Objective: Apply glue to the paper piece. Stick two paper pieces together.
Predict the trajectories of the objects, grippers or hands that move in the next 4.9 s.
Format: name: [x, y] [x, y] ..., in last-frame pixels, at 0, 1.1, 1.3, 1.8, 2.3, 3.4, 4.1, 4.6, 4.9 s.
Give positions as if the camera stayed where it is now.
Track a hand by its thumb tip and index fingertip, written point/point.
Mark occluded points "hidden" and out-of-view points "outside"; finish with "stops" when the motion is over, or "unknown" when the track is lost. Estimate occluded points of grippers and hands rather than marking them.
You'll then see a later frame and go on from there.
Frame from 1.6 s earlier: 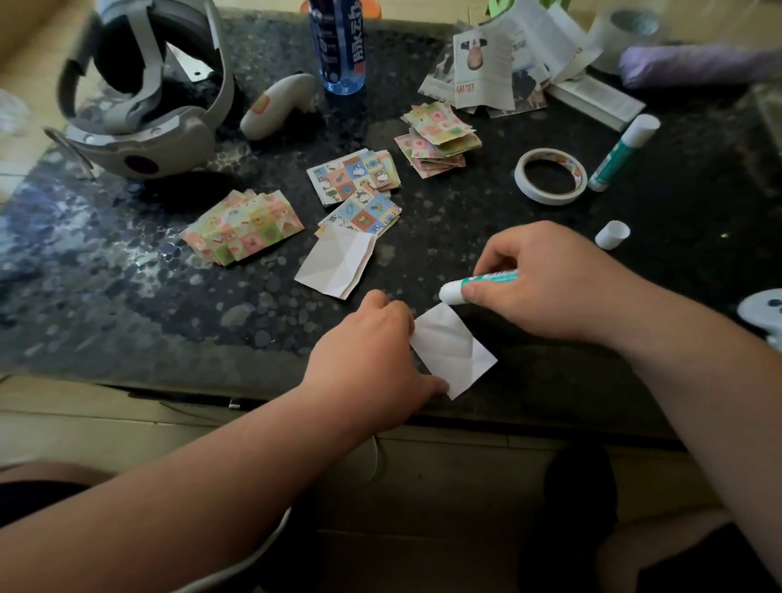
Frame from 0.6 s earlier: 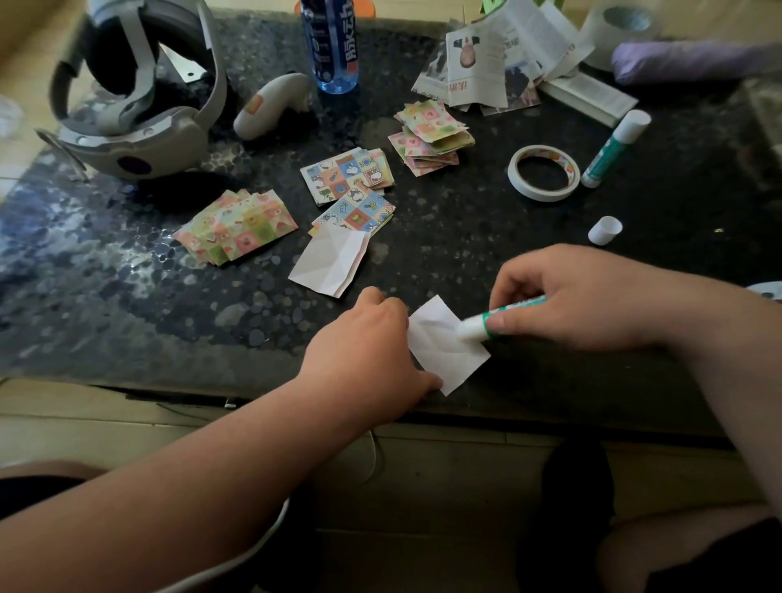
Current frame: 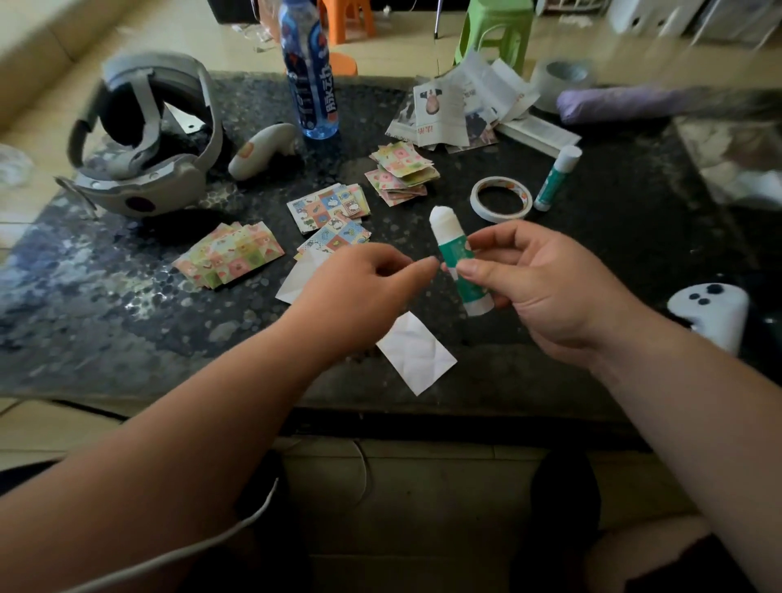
green and white glue stick: [459, 260] [467, 270] [493, 275] [549, 267] [547, 272] [554, 270] stops
pink patterned paper with white back: [417, 352] [417, 352] [417, 352] [417, 352] [427, 349] [415, 289] [379, 305] [261, 296] [190, 293]
left hand: [438, 256]/[426, 277] [490, 281]/[481, 269] [518, 273]/[520, 276] [423, 310]/[413, 288] [399, 333]/[400, 305] [404, 287]/[408, 289] [376, 340]/[387, 329] [287, 315]/[320, 296] [243, 302]/[288, 284]
right hand: [458, 264]/[463, 239] [471, 330]/[471, 289] [481, 296]/[484, 280] [531, 274]/[542, 268] [525, 297]/[539, 277] [433, 292]/[428, 302] [397, 302]/[399, 311] [329, 241]/[334, 265] [340, 268]/[332, 268]

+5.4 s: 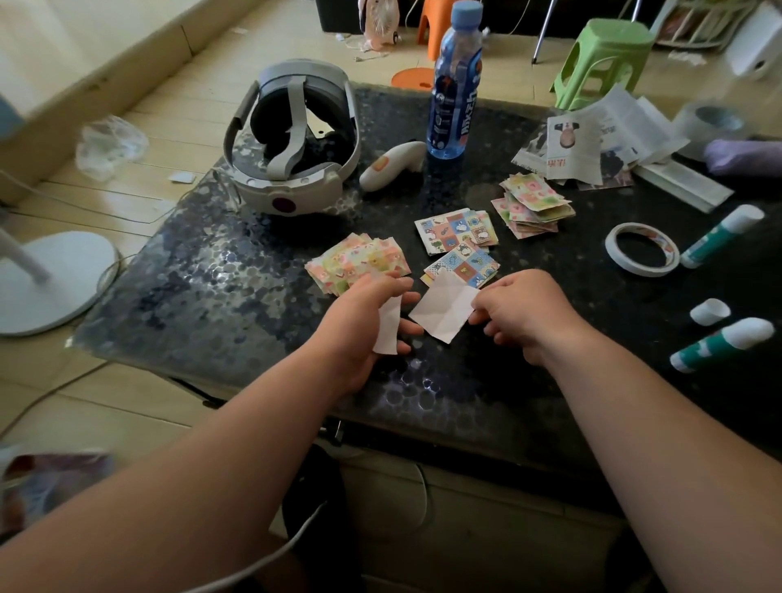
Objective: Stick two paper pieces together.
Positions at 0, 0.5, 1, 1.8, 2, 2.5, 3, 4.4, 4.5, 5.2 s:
pink patterned paper with white back: [389, 325] [404, 329] [413, 333] [435, 315] [415, 270] [566, 328] [591, 333] [577, 344] [575, 327] [585, 292]
pink patterned paper with white back: [445, 306] [458, 318] [456, 322] [530, 291] [554, 298] [628, 353] [687, 309] [656, 356] [659, 346] [649, 311]
left hand: [407, 285]/[408, 279] [430, 282]/[434, 294] [438, 281]/[443, 305] [469, 272]/[462, 295] [450, 276]/[428, 275] [642, 308]/[590, 286] [658, 324]/[616, 298] [587, 305]/[597, 302] [585, 300]/[597, 299] [581, 269]/[596, 270]
right hand: [484, 305]/[472, 309] [462, 301]/[474, 314] [450, 326]/[470, 330] [542, 283]/[551, 310] [570, 291]/[584, 315] [610, 333]/[643, 358] [644, 344]/[679, 362] [639, 320]/[623, 326] [639, 310]/[628, 317] [627, 283]/[625, 286]

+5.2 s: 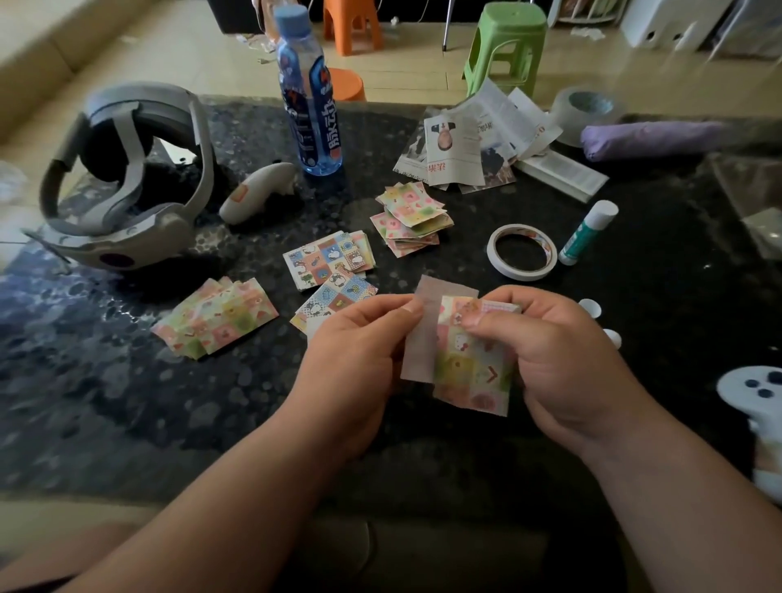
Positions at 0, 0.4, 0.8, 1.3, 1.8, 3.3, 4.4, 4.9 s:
pink patterned paper with white back: [424, 334] [418, 348] [419, 350] hidden hidden hidden hidden hidden
pink patterned paper with white back: [475, 356] [471, 353] [463, 350] [462, 356] [461, 354] [472, 361] [457, 338] [490, 324]
left hand: [418, 308]/[435, 307] [420, 325]/[440, 317] [415, 311]/[441, 311] [422, 314]/[444, 313] [429, 308]/[449, 313] [440, 327]/[456, 328] [415, 296]/[434, 295] [444, 327]/[463, 336]
right hand: [463, 319]/[457, 326] [464, 319]/[457, 326] [456, 318]/[463, 308] [458, 313]/[457, 315] [460, 310]/[453, 321] [469, 317]/[463, 332] [454, 306]/[446, 314] [496, 286]/[478, 287]

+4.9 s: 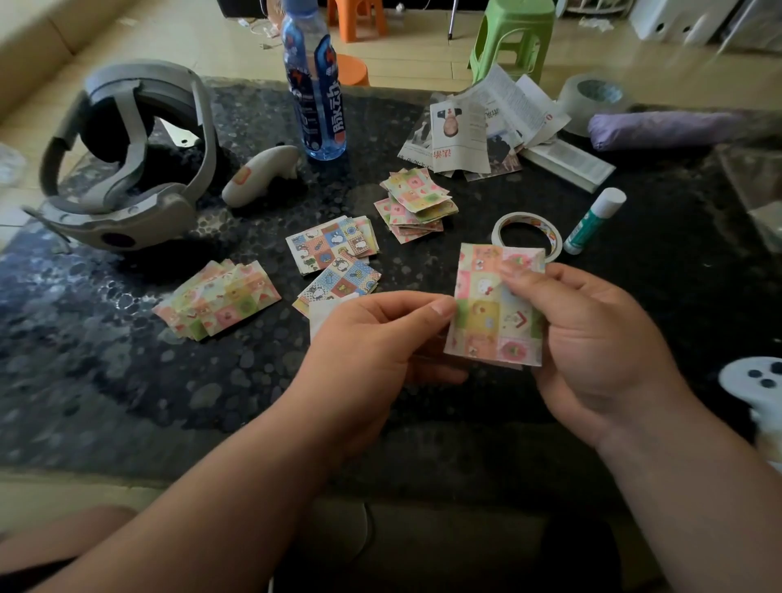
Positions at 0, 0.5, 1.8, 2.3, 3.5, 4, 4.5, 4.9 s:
pink patterned paper with white back: [496, 306] [490, 314] [498, 290] [499, 290] [488, 281] [480, 279] [473, 280] [465, 293]
left hand: [451, 307]/[469, 317] [449, 299]/[461, 309] [457, 331]/[468, 330] [463, 336]/[471, 337] [458, 334]/[464, 324] [460, 328]/[466, 342] [449, 309]/[456, 327] [451, 302]/[456, 319]
right hand: [503, 268]/[485, 269] [492, 278]/[481, 288] [483, 306]/[472, 285] [481, 305]/[473, 278] [475, 302]/[479, 286] [480, 307]/[471, 291] [485, 303]/[470, 296] [479, 315]/[461, 309]

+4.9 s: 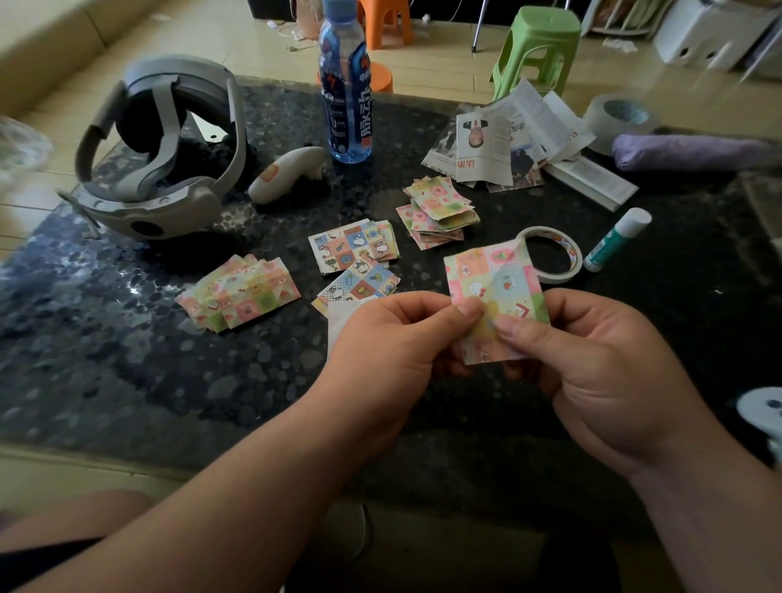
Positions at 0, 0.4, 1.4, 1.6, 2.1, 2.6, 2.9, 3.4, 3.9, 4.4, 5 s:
pink patterned paper with white back: [495, 302] [490, 297] [481, 307] [483, 306] [509, 303] [502, 303] [510, 305] [514, 322] [510, 343] [509, 354] [509, 363]
left hand: [481, 310]/[483, 328] [475, 305]/[479, 318] [453, 282]/[449, 289] [448, 281]/[441, 278] [470, 312]/[448, 269] [467, 298]/[441, 261] [463, 321]/[473, 314] [472, 323]/[470, 333] [472, 321]/[482, 321] [481, 336]/[484, 345] [459, 299]/[451, 336]
right hand: [509, 325]/[488, 318] [511, 321]/[498, 326] [498, 340]/[483, 331] [500, 342]/[488, 337] [506, 335]/[503, 317] [514, 329]/[502, 319] [518, 327]/[516, 315] [508, 336]/[510, 316] [503, 332]/[496, 325] [511, 323]/[508, 322] [506, 332]/[508, 329]

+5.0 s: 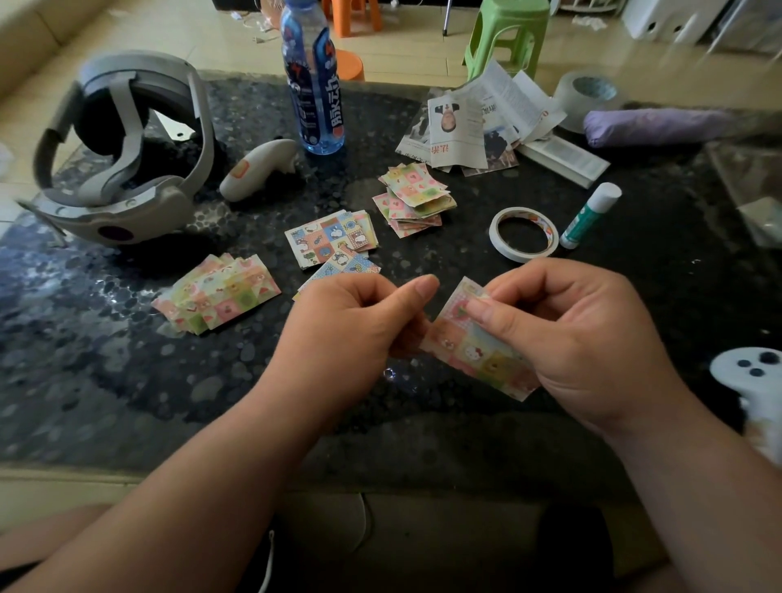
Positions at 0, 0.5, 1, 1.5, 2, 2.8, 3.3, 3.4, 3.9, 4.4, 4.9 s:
pink patterned paper with white back: hidden hidden hidden hidden hidden hidden [482, 314] [484, 314] [440, 345] [444, 385] [440, 384]
pink patterned paper with white back: [485, 341] [474, 344] [466, 352] [465, 346] [470, 344] [465, 311] [472, 302] [467, 303] hidden hidden hidden
left hand: [434, 282]/[429, 319] [445, 309]/[450, 314] [451, 304]/[453, 312] [445, 308]/[455, 318] [449, 316]/[443, 337] [430, 303]/[425, 320] [397, 271]/[427, 314] [423, 306]/[433, 317] [410, 348]/[398, 342] [454, 463]/[434, 433] [462, 490]/[420, 400]
right hand: [480, 310]/[483, 308] [471, 309]/[470, 313] [459, 310]/[462, 321] [463, 307]/[468, 325] [471, 300]/[476, 318] [481, 331]/[478, 331] [483, 313]/[485, 295] [493, 314]/[488, 297] [472, 331]/[458, 350] [452, 375]/[461, 382] [450, 382]/[459, 380]

